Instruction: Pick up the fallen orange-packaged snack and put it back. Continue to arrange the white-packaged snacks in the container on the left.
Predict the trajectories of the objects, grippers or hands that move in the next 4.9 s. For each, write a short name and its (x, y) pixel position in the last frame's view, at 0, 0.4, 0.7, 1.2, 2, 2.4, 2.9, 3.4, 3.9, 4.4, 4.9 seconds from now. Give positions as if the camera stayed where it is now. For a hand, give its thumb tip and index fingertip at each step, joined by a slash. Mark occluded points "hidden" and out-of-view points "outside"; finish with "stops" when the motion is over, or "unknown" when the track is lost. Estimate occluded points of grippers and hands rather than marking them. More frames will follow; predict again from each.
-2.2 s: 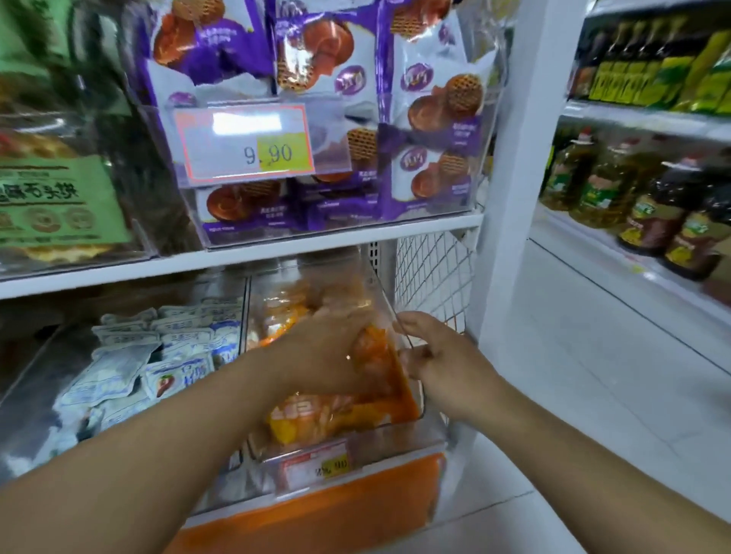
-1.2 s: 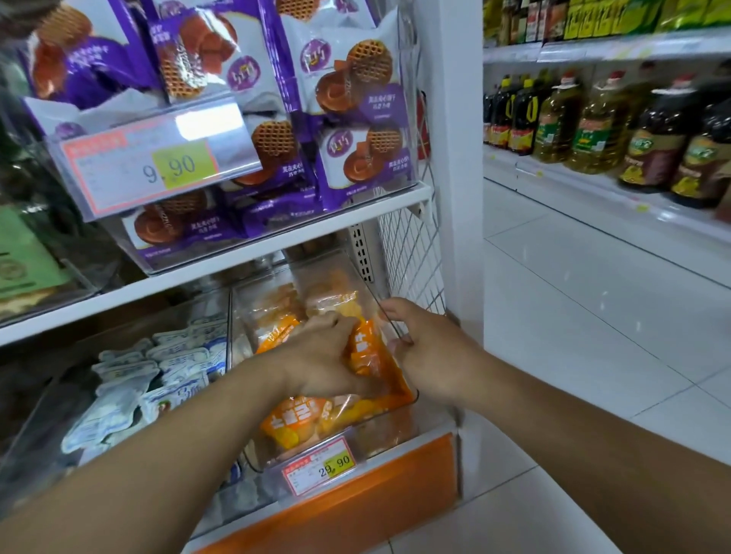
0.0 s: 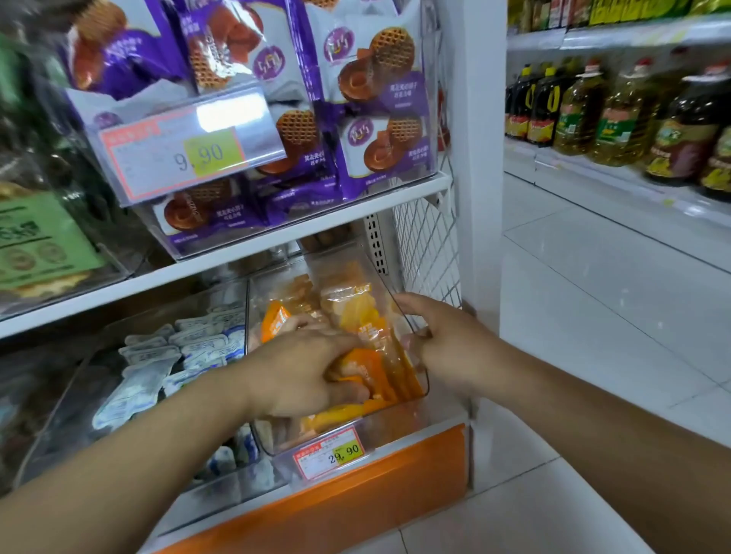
orange snack packet: (363, 372) (386, 362) (365, 376) (376, 357) (380, 356) (381, 361) (347, 378) (347, 375) hidden hidden hidden
white and blue plum snack packet: (188, 380) (188, 380) (188, 380) (188, 380) (188, 380) (188, 380) (188, 380) (188, 380) (188, 380) (191, 415) (69, 412)
left hand: (370, 388)/(373, 342) (396, 382)/(397, 338) (382, 384)/(380, 370) (395, 386)/(381, 318) (397, 383)/(379, 350) (398, 380)/(386, 346) (363, 392)/(369, 357) (340, 378)/(340, 311) (119, 475)/(107, 403) (88, 472)/(109, 435) outside/(52, 458)
right hand: (400, 330)/(376, 297) (397, 330)/(379, 300) (396, 328)/(384, 300) (397, 325)/(384, 297) (400, 328)/(380, 292) (400, 331)/(375, 298) (404, 336)/(386, 302) (397, 336)/(388, 287) (231, 404)/(212, 342) (185, 377)/(167, 372) (78, 416)/(9, 419)

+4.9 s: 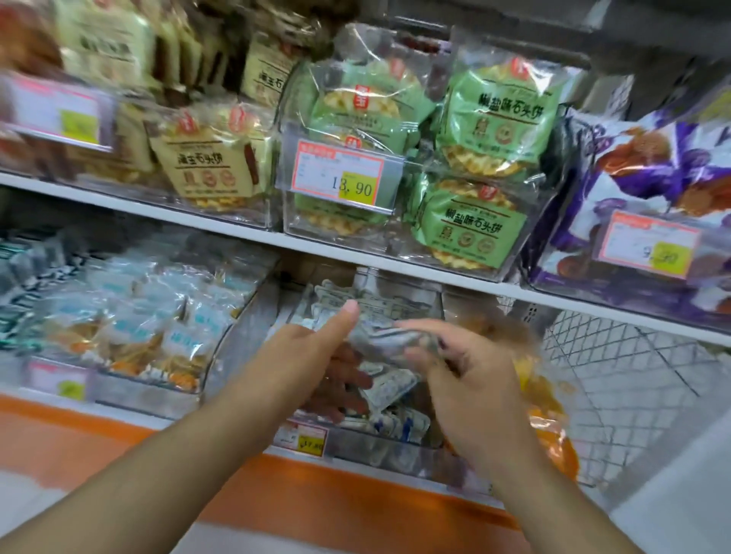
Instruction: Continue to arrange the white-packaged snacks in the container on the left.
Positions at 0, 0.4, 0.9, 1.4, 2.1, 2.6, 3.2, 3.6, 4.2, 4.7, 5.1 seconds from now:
white and blue plum snack packet: (386, 339) (362, 370) (402, 381) (389, 372) (349, 359) hidden hidden hidden hidden hidden hidden
white and blue plum snack packet: (335, 327) (335, 327) (335, 327) (335, 327) (342, 323) (374, 338) (393, 394) (408, 418) hidden hidden hidden
white and blue plum snack packet: hidden hidden hidden hidden hidden hidden hidden (364, 359) (364, 359) (338, 339) (370, 314)
left hand: (358, 311)/(360, 363) (352, 337)/(363, 356) (393, 370)/(399, 360) (375, 383)/(382, 362) (313, 349)/(307, 302) (348, 341)/(352, 338) (372, 381)/(347, 381) (395, 418)/(408, 389) (361, 373)/(364, 339) (311, 370)/(299, 297) (315, 363)/(309, 309)
right hand: (413, 351)/(393, 331) (425, 377)/(414, 357) (425, 384)/(438, 384) (419, 413)/(408, 417) (349, 325)/(343, 308) (421, 337)/(394, 337) (441, 381)/(431, 372) (442, 384)/(431, 371) (414, 423)/(412, 420) (333, 353)/(361, 325) (368, 330)/(392, 300)

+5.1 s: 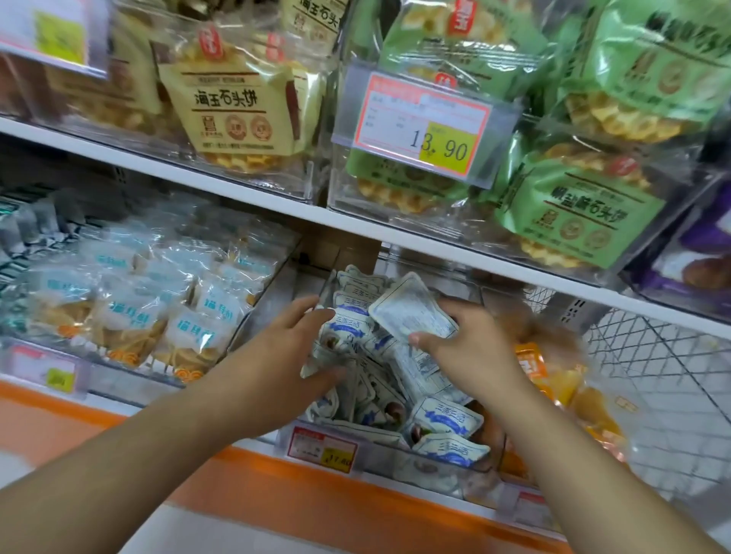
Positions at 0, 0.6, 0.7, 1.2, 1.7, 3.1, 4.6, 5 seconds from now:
white and blue plum snack packet: (411, 311) (440, 384) (439, 388) (469, 365) (453, 374) hidden hidden hidden
white and blue plum snack packet: hidden hidden hidden hidden (371, 342) (333, 325) (335, 323) (342, 323)
left hand: (349, 367)/(340, 301) (420, 370)/(419, 379) (413, 371)/(407, 365) (439, 384)/(435, 364) (444, 410)/(455, 426) (335, 377)/(314, 290) (335, 373)/(321, 291) (335, 372)/(325, 293)
right hand: (407, 329)/(432, 295) (502, 393)/(453, 315) (516, 380)/(483, 322) (485, 364)/(513, 361) (492, 409)/(484, 383) (333, 331)/(331, 306) (334, 336)/(366, 327) (336, 339)/(354, 311)

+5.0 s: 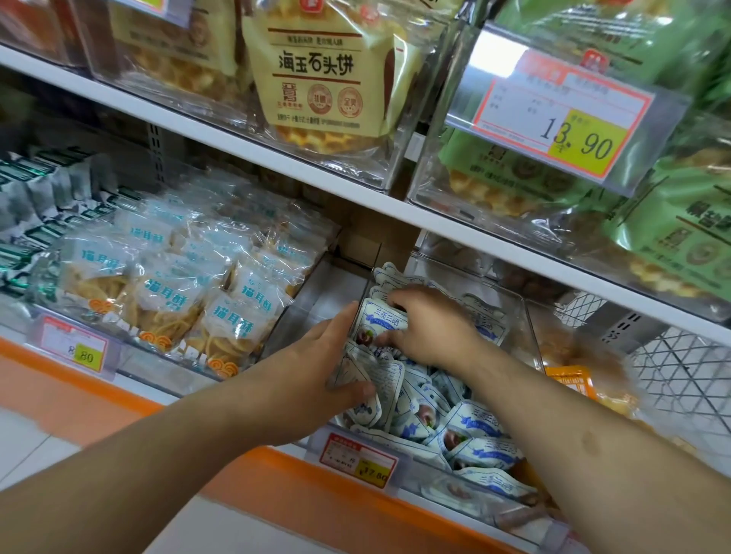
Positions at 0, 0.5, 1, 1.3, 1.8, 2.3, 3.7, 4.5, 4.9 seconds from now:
white and blue plum snack packet: hidden hidden hidden hidden hidden hidden (483, 347) (360, 297) (366, 314)
left hand: (381, 380)/(375, 292) (383, 381)/(375, 291) (362, 383)/(364, 292) (352, 384)/(370, 293) (363, 382)/(375, 294) (376, 393)/(368, 284) (373, 349)/(380, 298) (346, 297)/(355, 290) (356, 318)/(359, 321)
right hand: (371, 340)/(391, 312) (369, 343)/(404, 280) (369, 347)/(401, 326) (384, 337)/(391, 302) (378, 333)/(396, 282) (399, 378)/(393, 371) (497, 350)/(509, 352) (423, 376)/(411, 359) (418, 371)/(396, 360)

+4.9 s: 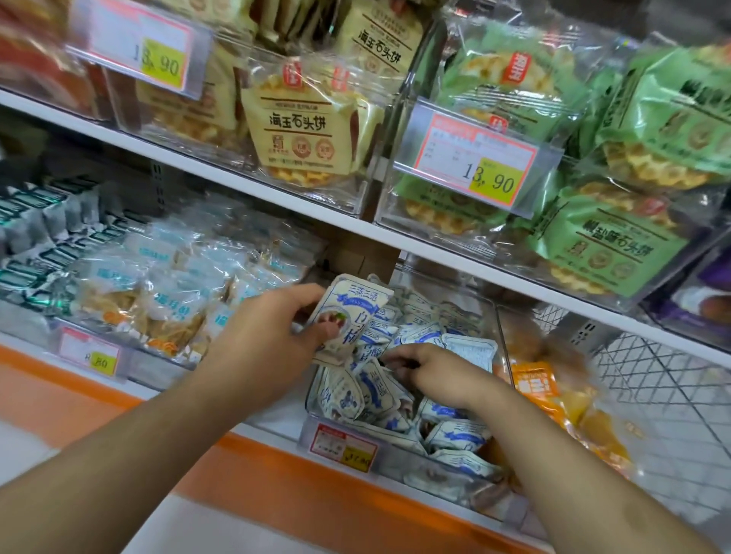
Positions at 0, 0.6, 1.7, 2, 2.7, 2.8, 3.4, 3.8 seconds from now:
white and blue plum snack packet: (346, 318) (349, 321) (380, 335) (322, 303) (330, 306) stops
white and blue plum snack packet: hidden (394, 357) (448, 376) (426, 325) (370, 323) stops
white and blue plum snack packet: hidden hidden hidden hidden hidden hidden (373, 381) (376, 364)
left hand: (338, 321)/(340, 323) (346, 324)/(344, 324) (393, 358)/(399, 323) (336, 321)/(332, 298) (342, 325)/(344, 300) stops
right hand: (398, 370)/(379, 361) (424, 352)/(417, 359) (438, 376)/(451, 317) (426, 321)/(442, 316) (374, 341)/(367, 337) (375, 346)/(367, 339) (370, 400)/(394, 399) (386, 340)/(377, 344)

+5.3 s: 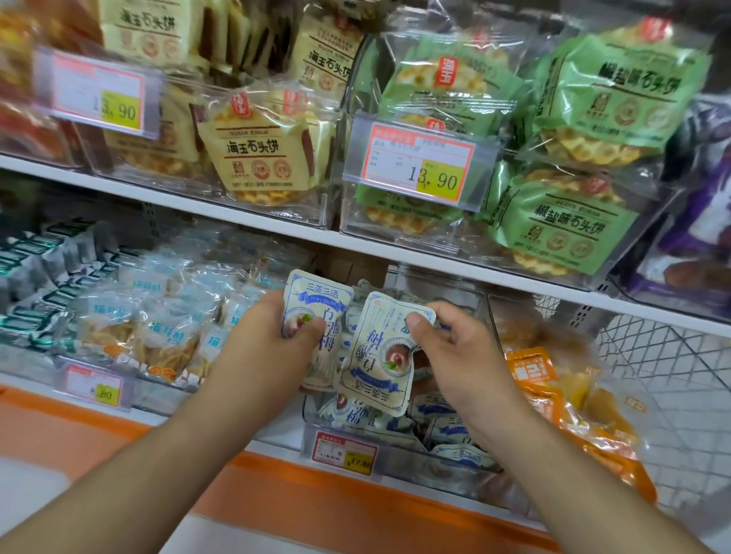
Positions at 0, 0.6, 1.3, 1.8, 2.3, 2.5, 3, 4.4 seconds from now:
white and blue plum snack packet: (315, 328) (311, 322) (305, 332) (315, 339) (364, 361) (352, 384) (356, 377) (373, 376)
white and blue plum snack packet: (385, 352) (382, 328) (351, 398) (351, 398) hidden hidden hidden hidden
left hand: (320, 312)/(323, 308) (339, 320)/(329, 299) (317, 321)/(316, 310) (325, 324)/(332, 312) (341, 364)/(337, 320) (344, 388)/(350, 357) (339, 386)/(345, 381) (378, 416)/(380, 413)
right hand: (412, 311)/(401, 312) (390, 341)/(396, 339) (375, 377)/(357, 370) (362, 377)/(354, 348) (380, 351)/(385, 357) (355, 397)/(357, 398) (395, 424)/(392, 426) (425, 396)/(416, 383)

